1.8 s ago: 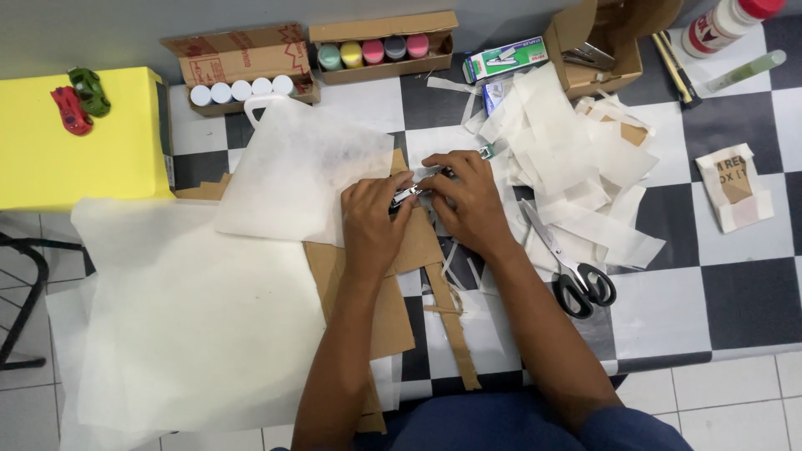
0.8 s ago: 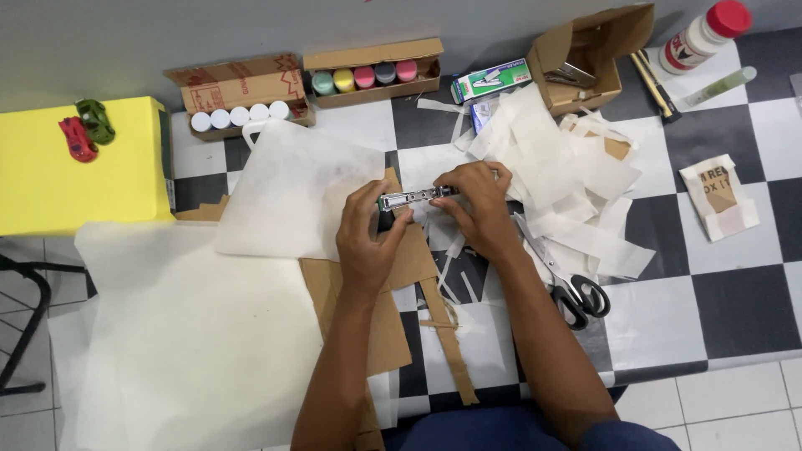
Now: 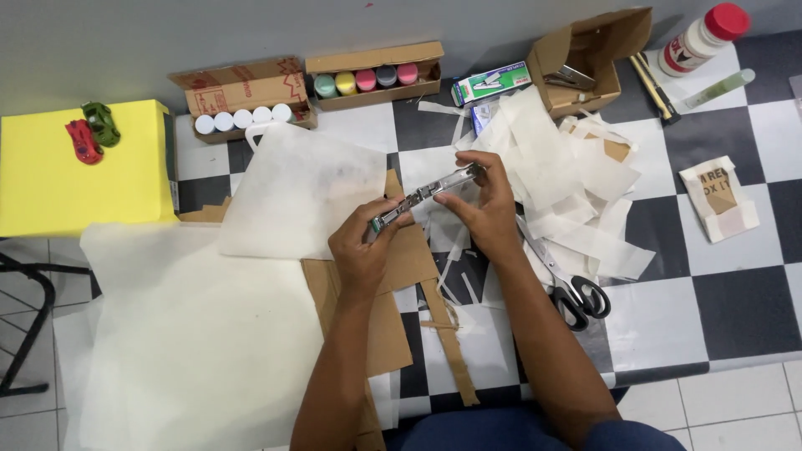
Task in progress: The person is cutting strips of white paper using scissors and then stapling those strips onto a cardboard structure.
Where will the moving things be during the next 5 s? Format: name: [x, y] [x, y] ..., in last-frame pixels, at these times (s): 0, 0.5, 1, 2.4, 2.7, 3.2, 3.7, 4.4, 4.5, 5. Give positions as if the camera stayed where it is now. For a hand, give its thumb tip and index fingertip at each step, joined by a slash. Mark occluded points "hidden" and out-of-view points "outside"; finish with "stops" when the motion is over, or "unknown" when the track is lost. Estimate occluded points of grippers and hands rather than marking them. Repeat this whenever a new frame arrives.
small green metal stapler: [424, 194] [409, 204] [404, 199] [412, 222] [413, 222] [413, 218] [411, 221] [414, 215] [415, 211] [465, 189]
left hand: [409, 215]/[398, 203] [414, 215]/[396, 202] [419, 217]/[379, 174] [418, 221]/[418, 207] [417, 221]/[419, 206] [419, 222]/[416, 194] [420, 222]/[419, 202] [411, 215]/[418, 198] [412, 215]/[416, 195] [397, 218]/[364, 184]
right hand: [432, 194]/[458, 153] [403, 231]/[437, 149] [409, 216]/[403, 174] [414, 215]/[410, 207] [415, 214]/[410, 206] [412, 216]/[412, 198] [409, 216]/[409, 202] [413, 209]/[411, 194] [416, 208]/[411, 191] [444, 188]/[459, 170]

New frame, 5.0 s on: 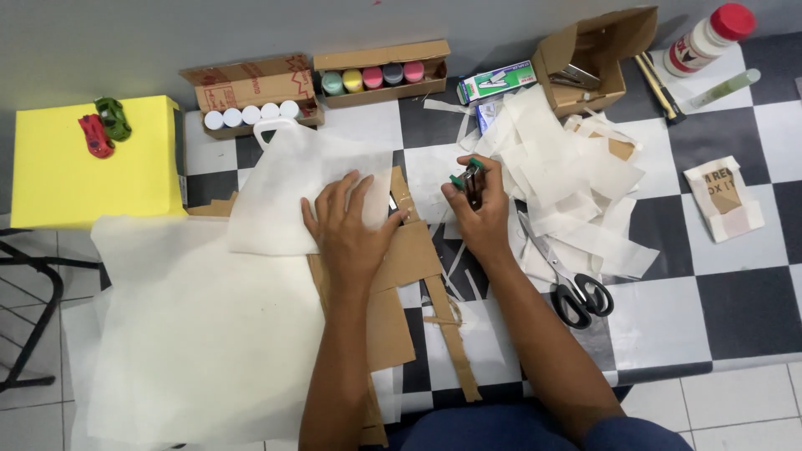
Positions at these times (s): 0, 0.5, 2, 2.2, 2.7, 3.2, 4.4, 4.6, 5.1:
small green metal stapler: [471, 184] [441, 194] [453, 193] [471, 192] [507, 181] [480, 185] [463, 198] [465, 192] [472, 191]
folded white paper with cardboard insert: [309, 188] [309, 188] [342, 164] [377, 169] [426, 169] [430, 146] [415, 161] [406, 159] [398, 160]
left hand: [403, 213]/[370, 178] [398, 208]/[372, 183] [407, 211]/[409, 205] [447, 227]/[430, 215] [383, 215]/[384, 229] [404, 205]/[369, 176] [402, 206]/[387, 187] [400, 203]/[382, 178] [405, 208]/[382, 184]
right hand: [450, 183]/[465, 165] [424, 197]/[432, 188] [430, 197]/[433, 179] [431, 189]/[442, 172] [472, 172]/[483, 155] [435, 184]/[455, 156] [424, 195]/[432, 185] [434, 194]/[442, 191] [442, 185]/[445, 188]

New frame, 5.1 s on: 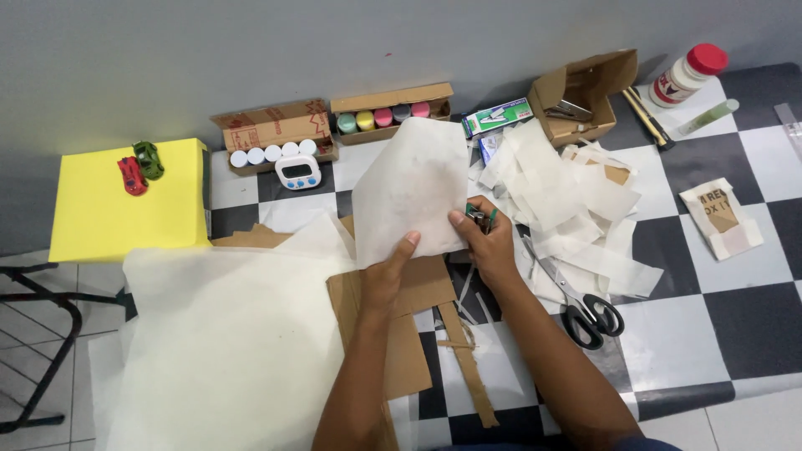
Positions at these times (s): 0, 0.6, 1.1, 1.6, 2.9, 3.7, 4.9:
small green metal stapler: [480, 218] [431, 232] [432, 223] [433, 224] [423, 241] stops
folded white paper with cardboard insert: [411, 190] [349, 187] [351, 187] [365, 183] [400, 180] [404, 184] [417, 194]
left hand: [418, 234]/[396, 213] [364, 224]/[356, 219] [380, 232]/[368, 221] [386, 225]/[371, 215] [404, 229]/[383, 210] [408, 234]/[391, 215] [437, 237]/[424, 228]
right hand: [452, 213]/[455, 215] [414, 246]/[425, 210] [422, 235]/[433, 203] [444, 220]/[430, 210] [422, 244]/[422, 226] [422, 243]/[424, 233] [430, 237]/[434, 237]

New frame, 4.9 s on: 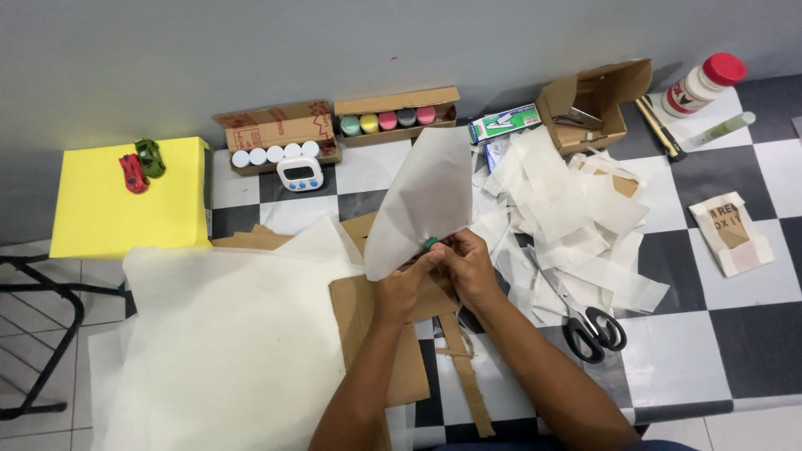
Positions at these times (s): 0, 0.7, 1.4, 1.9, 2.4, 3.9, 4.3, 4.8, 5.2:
small green metal stapler: [431, 246] [488, 225] [439, 231] [435, 240] [436, 238] [440, 242] stops
folded white paper with cardboard insert: [422, 200] [417, 204] [393, 191] [406, 195] [407, 193] [435, 200] [436, 200] [432, 201] [428, 205]
left hand: [440, 246]/[427, 235] [411, 243]/[398, 226] [406, 232]/[396, 229] [419, 235]/[405, 231] [419, 235]/[402, 230] [414, 235]/[413, 228] [415, 235]/[416, 231] [443, 257]/[416, 236] [448, 261]/[422, 236]
right hand: [433, 244]/[438, 244] [443, 218]/[452, 214] [444, 235]/[424, 219] [433, 240]/[423, 237] [431, 245]/[436, 233] [430, 253]/[438, 234] [429, 251]/[442, 237] [425, 254]/[442, 245] [428, 249]/[444, 244]

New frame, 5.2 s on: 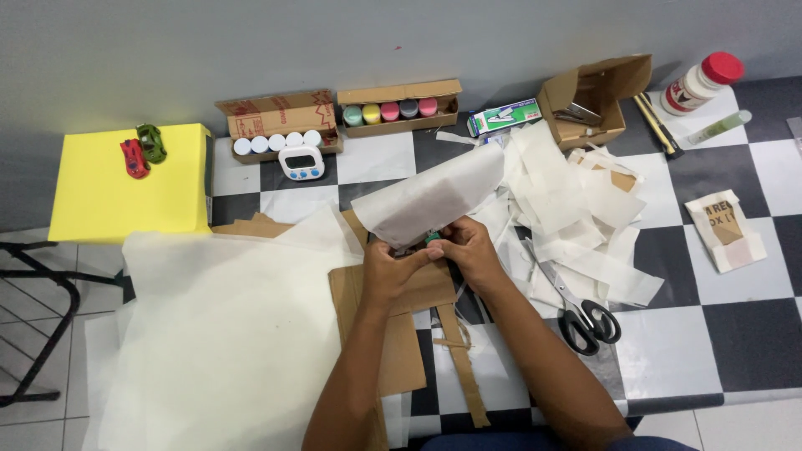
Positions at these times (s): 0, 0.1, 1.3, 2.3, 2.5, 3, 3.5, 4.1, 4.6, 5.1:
small green metal stapler: [432, 237] [432, 237] [457, 218] [454, 218] [415, 243] [427, 260] stops
folded white paper with cardboard insert: [427, 198] [428, 199] [424, 188] [377, 202] [349, 201] [356, 200] [356, 201] [375, 207] [383, 209] [385, 211]
black-handled scissors: [571, 301] [571, 301] [571, 301] [571, 301] [571, 301] [571, 301] [569, 305] [510, 334] [447, 279] [443, 276]
left hand: [446, 253]/[421, 228] [445, 253]/[421, 229] [414, 225]/[407, 218] [393, 225]/[361, 203] [362, 218]/[333, 197] [369, 219]/[332, 199] [372, 218]/[327, 203] [393, 227]/[356, 207] [407, 230]/[369, 209] [409, 235]/[370, 210]
right hand: [426, 242]/[442, 237] [426, 241]/[442, 237] [452, 219]/[453, 205] [436, 223]/[448, 186] [403, 256]/[403, 223] [566, 304]/[580, 294] [570, 341]/[580, 302] [489, 355]/[486, 298] [435, 326]/[433, 264] [434, 321]/[433, 259]

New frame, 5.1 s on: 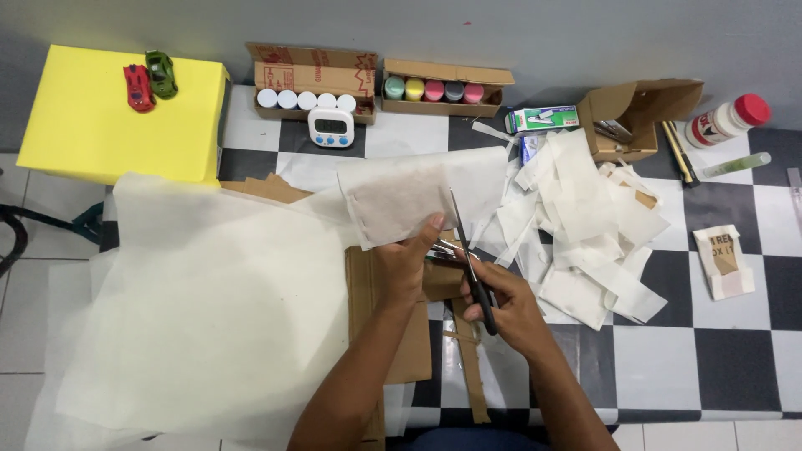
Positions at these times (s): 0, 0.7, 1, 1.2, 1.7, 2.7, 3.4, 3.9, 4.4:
folded white paper with cardboard insert: [420, 195] [420, 194] [426, 197] [424, 195] [429, 204] [445, 209] [453, 205] [455, 202] [391, 212]
black-handled scissors: [471, 271] [470, 264] [474, 264] [470, 261] [474, 262] [480, 259] [484, 253] [486, 247] [472, 280]
left hand: [444, 224]/[403, 191] [446, 222]/[407, 187] [456, 220]/[419, 189] [435, 221]/[416, 210] [438, 232]/[409, 204] [446, 234]/[412, 195] [452, 235]/[433, 202] [454, 238]/[433, 205] [416, 210]/[400, 196]
right hand: [458, 315]/[461, 252] [457, 303]/[462, 252] [459, 301]/[465, 249] [457, 299]/[464, 247] [456, 305]/[463, 250] [464, 301]/[469, 250] [464, 292]/[471, 240] [463, 284]/[472, 232] [466, 333]/[455, 270]

